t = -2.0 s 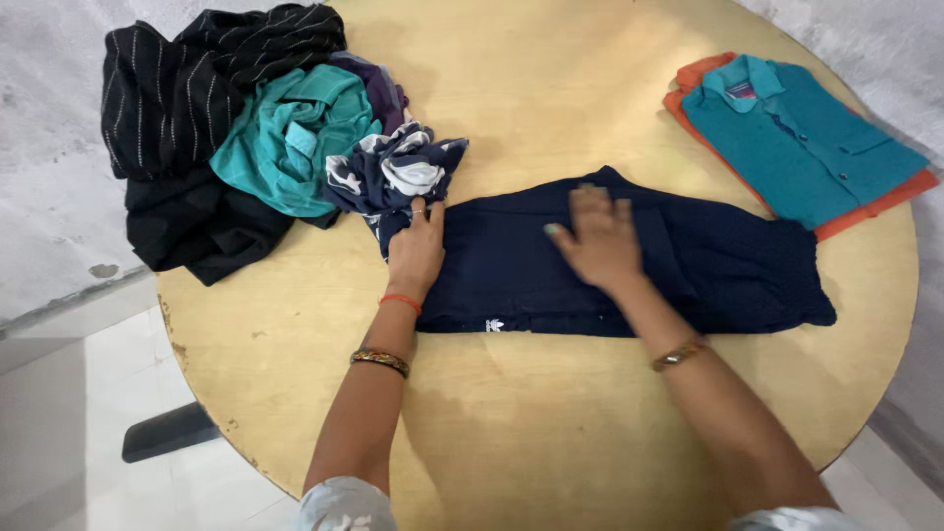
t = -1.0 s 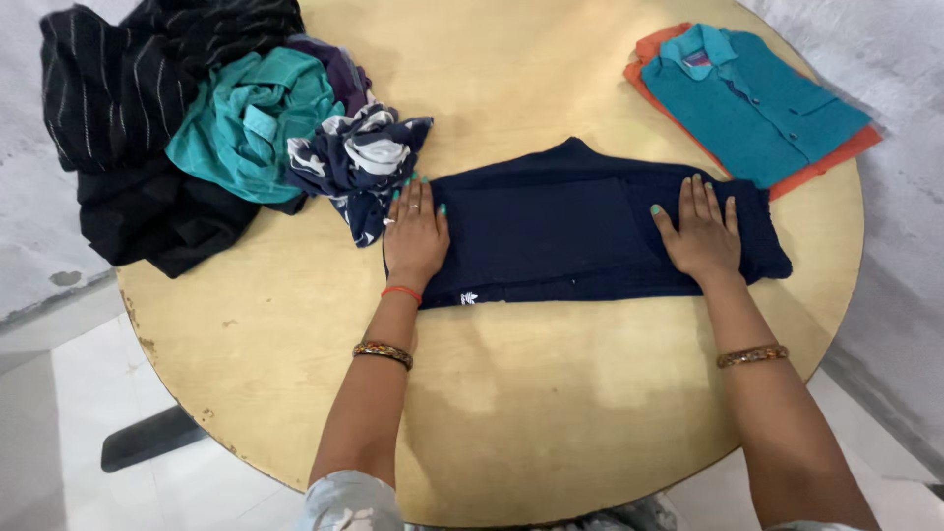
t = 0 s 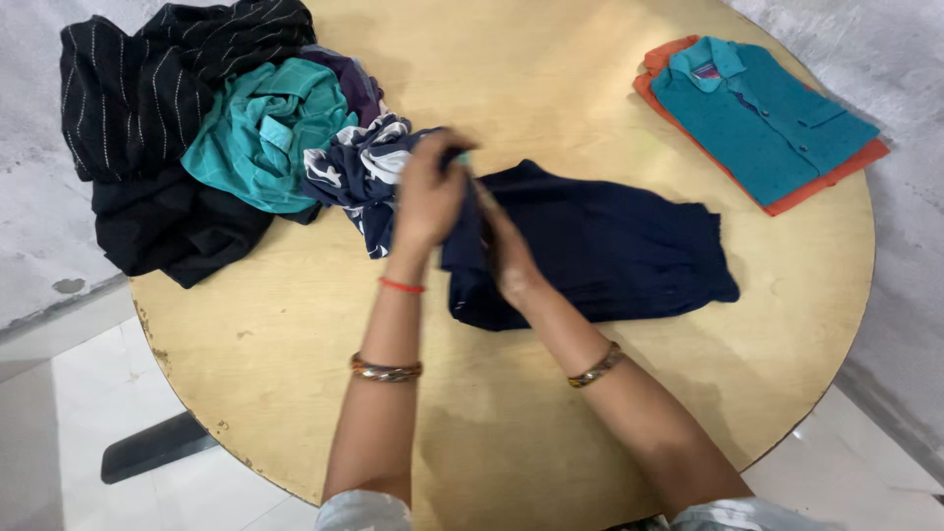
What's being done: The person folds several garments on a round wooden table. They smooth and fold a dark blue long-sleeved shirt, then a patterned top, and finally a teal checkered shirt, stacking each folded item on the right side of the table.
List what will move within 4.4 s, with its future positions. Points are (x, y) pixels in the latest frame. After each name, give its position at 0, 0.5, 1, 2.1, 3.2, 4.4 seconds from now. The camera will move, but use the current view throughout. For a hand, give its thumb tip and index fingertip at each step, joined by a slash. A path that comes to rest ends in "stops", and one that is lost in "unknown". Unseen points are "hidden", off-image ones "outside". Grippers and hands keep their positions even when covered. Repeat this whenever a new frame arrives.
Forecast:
dark navy garment with white logo: (575, 248) (588, 252) (602, 245) (618, 244) (639, 234) (602, 255)
left hand: (455, 168)/(465, 147) (570, 180)/(583, 154) (515, 193)/(522, 167) (526, 182)/(520, 162) (560, 205)/(571, 181) (578, 286)/(544, 282)
right hand: (489, 201)/(469, 187) (619, 195)/(599, 201) (671, 207)/(649, 212) (707, 217)/(729, 221) (552, 276)/(530, 245) (616, 203)/(592, 161)

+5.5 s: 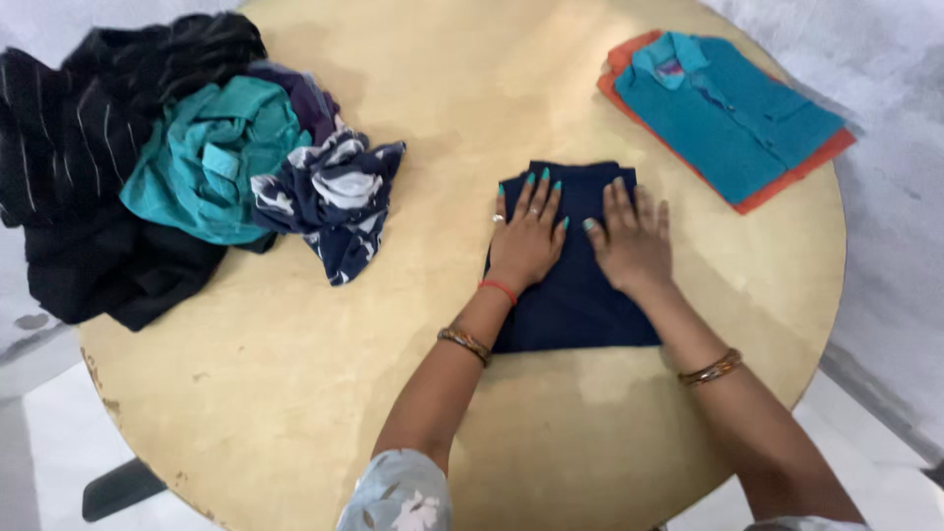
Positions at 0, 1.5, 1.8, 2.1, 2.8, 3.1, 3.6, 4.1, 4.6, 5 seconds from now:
dark navy garment with white logo: (575, 265) (765, 83) (752, 91) (747, 97) (753, 92) (735, 100) stops
navy and white floral top: (332, 195) (332, 195) (332, 195) (332, 195) (332, 195) (332, 195) (332, 195) (332, 195) (355, 188) (445, 219)
left hand: (562, 227)/(554, 189) (676, 36)/(669, 28) (666, 62)/(645, 22) (659, 78)/(669, 49) (662, 87)/(666, 54) (685, 79)/(689, 31) (705, 93)/(696, 56) (537, 125)/(515, 79) (341, 198)/(296, 196) (333, 205)/(340, 211)
right hand: (589, 228)/(612, 189) (858, 93)/(879, 90) (829, 122)/(889, 84) (833, 106)/(858, 82) (826, 112)/(845, 86) (807, 107)/(846, 65) (748, 124)/(829, 99) (608, 144)/(622, 100) (385, 222)/(396, 189) (564, 163)/(556, 158)

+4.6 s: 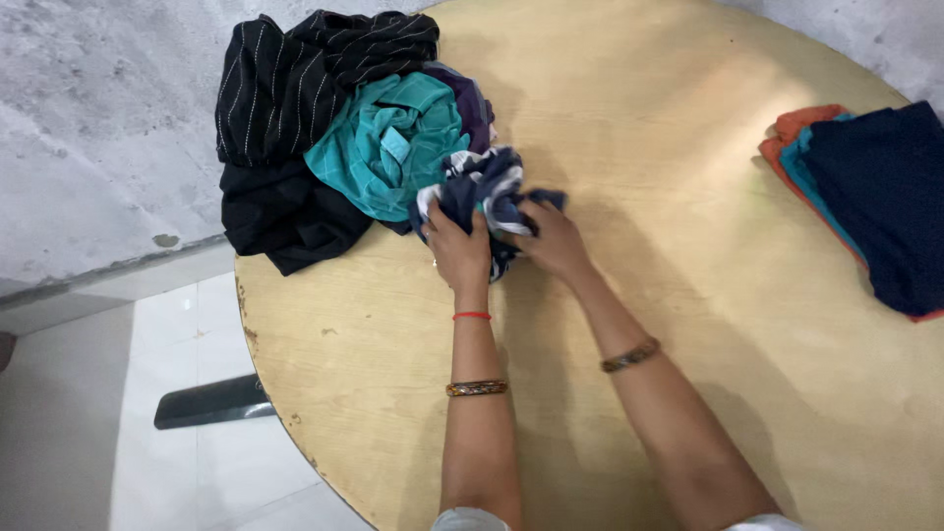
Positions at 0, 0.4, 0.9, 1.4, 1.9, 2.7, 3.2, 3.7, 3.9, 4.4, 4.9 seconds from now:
navy and white floral top: (487, 204) (564, 246) (587, 325) (606, 292) (609, 294) (587, 282) (578, 281) (596, 341) (603, 360) (614, 266) (646, 214)
left hand: (478, 211)/(433, 202) (460, 215)/(463, 222) (562, 271)/(549, 283) (493, 206)/(505, 196) (476, 204)/(490, 185) (457, 219)/(408, 220) (489, 218)/(475, 198) (517, 234)/(499, 201) (535, 248)/(534, 239) (516, 232)/(494, 242) (530, 210)/(527, 183)
right hand: (504, 239)/(518, 210) (693, 214)/(682, 207) (627, 318)/(635, 303) (675, 265)/(680, 279) (737, 253)/(743, 219) (783, 273)/(801, 240) (613, 319)/(612, 310) (657, 321)/(678, 319) (674, 302)/(690, 295) (676, 288)/(716, 317) (713, 246)/(720, 234)

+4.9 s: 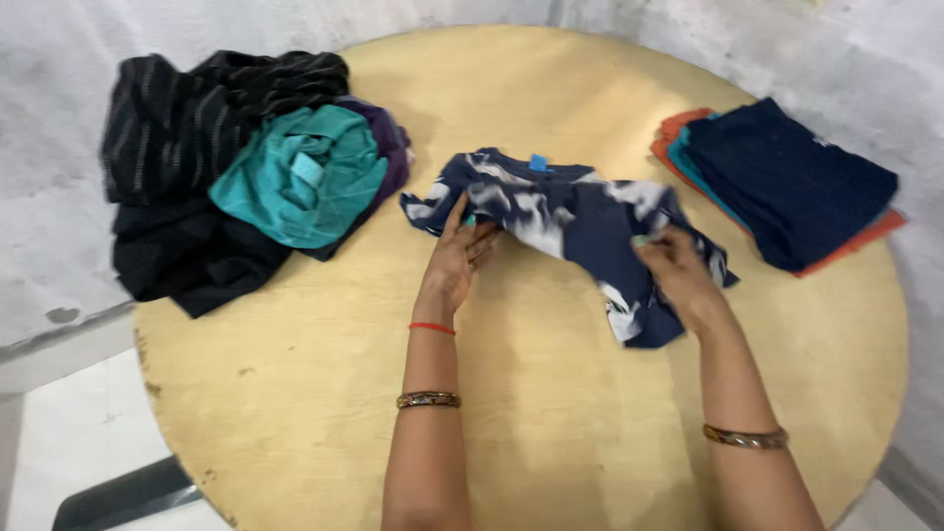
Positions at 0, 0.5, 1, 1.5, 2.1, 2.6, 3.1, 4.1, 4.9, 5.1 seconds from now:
navy and white floral top: (575, 221) (560, 223) (550, 233) (558, 230) (550, 222) (539, 244) (546, 236) (541, 289) (544, 341) (542, 340)
left hand: (469, 227)/(465, 203) (533, 258)/(544, 252) (542, 249)/(532, 246) (569, 307)/(572, 254) (500, 237)/(500, 213) (512, 246)/(523, 234) (497, 230)/(505, 229) (519, 256)/(515, 234) (461, 240)/(447, 224) (419, 247)/(400, 234)
right hand: (639, 244)/(645, 234) (585, 279)/(607, 236) (618, 274)/(598, 240) (607, 279)/(592, 247) (638, 252)/(617, 235) (644, 244)/(616, 235) (670, 242)/(669, 225) (623, 270)/(615, 254) (645, 254)/(636, 249) (647, 258)/(659, 258)

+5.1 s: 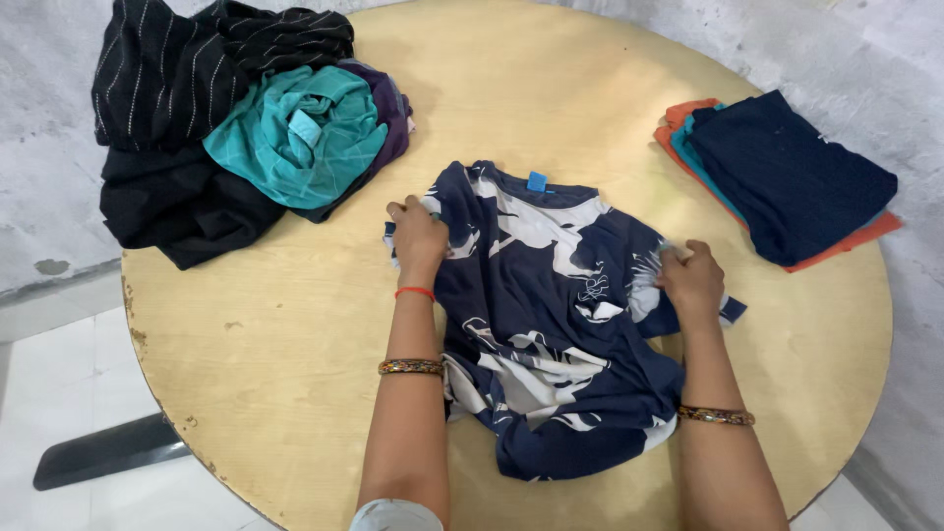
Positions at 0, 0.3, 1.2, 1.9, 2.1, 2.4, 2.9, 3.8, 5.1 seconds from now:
navy and white floral top: (549, 317) (551, 328) (554, 348) (561, 281) (561, 281) (571, 282) (560, 280) (538, 306) (560, 317)
left hand: (437, 214)/(419, 199) (435, 231)/(425, 224) (473, 244)/(464, 241) (477, 200)/(465, 171) (432, 180)/(401, 154) (453, 189)/(430, 179) (412, 160)/(409, 152) (536, 238)/(528, 203) (428, 217)/(386, 193)
right hand: (662, 248)/(673, 250) (655, 267)/(681, 281) (632, 250)/(648, 263) (597, 217)/(621, 186) (616, 214)/(643, 179) (464, 320)/(465, 304) (442, 412)/(442, 379) (705, 250)/(697, 229) (581, 219)/(570, 204)

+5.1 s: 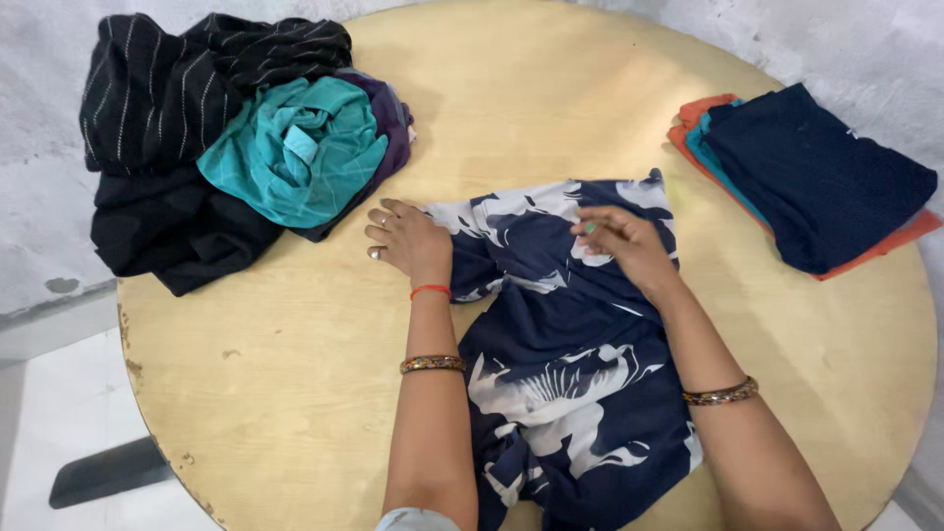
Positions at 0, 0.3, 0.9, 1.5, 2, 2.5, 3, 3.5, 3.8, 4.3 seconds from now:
navy and white floral top: (568, 339) (566, 343) (559, 341) (572, 352) (575, 349) (573, 351) (576, 348) (575, 353) stops
left hand: (424, 227)/(378, 203) (449, 204)/(431, 202) (432, 183)/(422, 186) (521, 186)/(508, 179) (571, 217)/(581, 211) (566, 207)/(566, 208) (535, 207)/(525, 192) (509, 191)/(509, 193) (526, 206)/(539, 194) (555, 221)/(554, 206)
right hand: (591, 230)/(578, 213) (551, 262)/(557, 262) (575, 224)/(572, 244) (526, 260)/(549, 257) (601, 206)/(601, 206) (583, 222)/(586, 211) (665, 204)/(660, 190) (550, 257)/(551, 236) (561, 238)/(563, 212) (574, 238)/(577, 208)

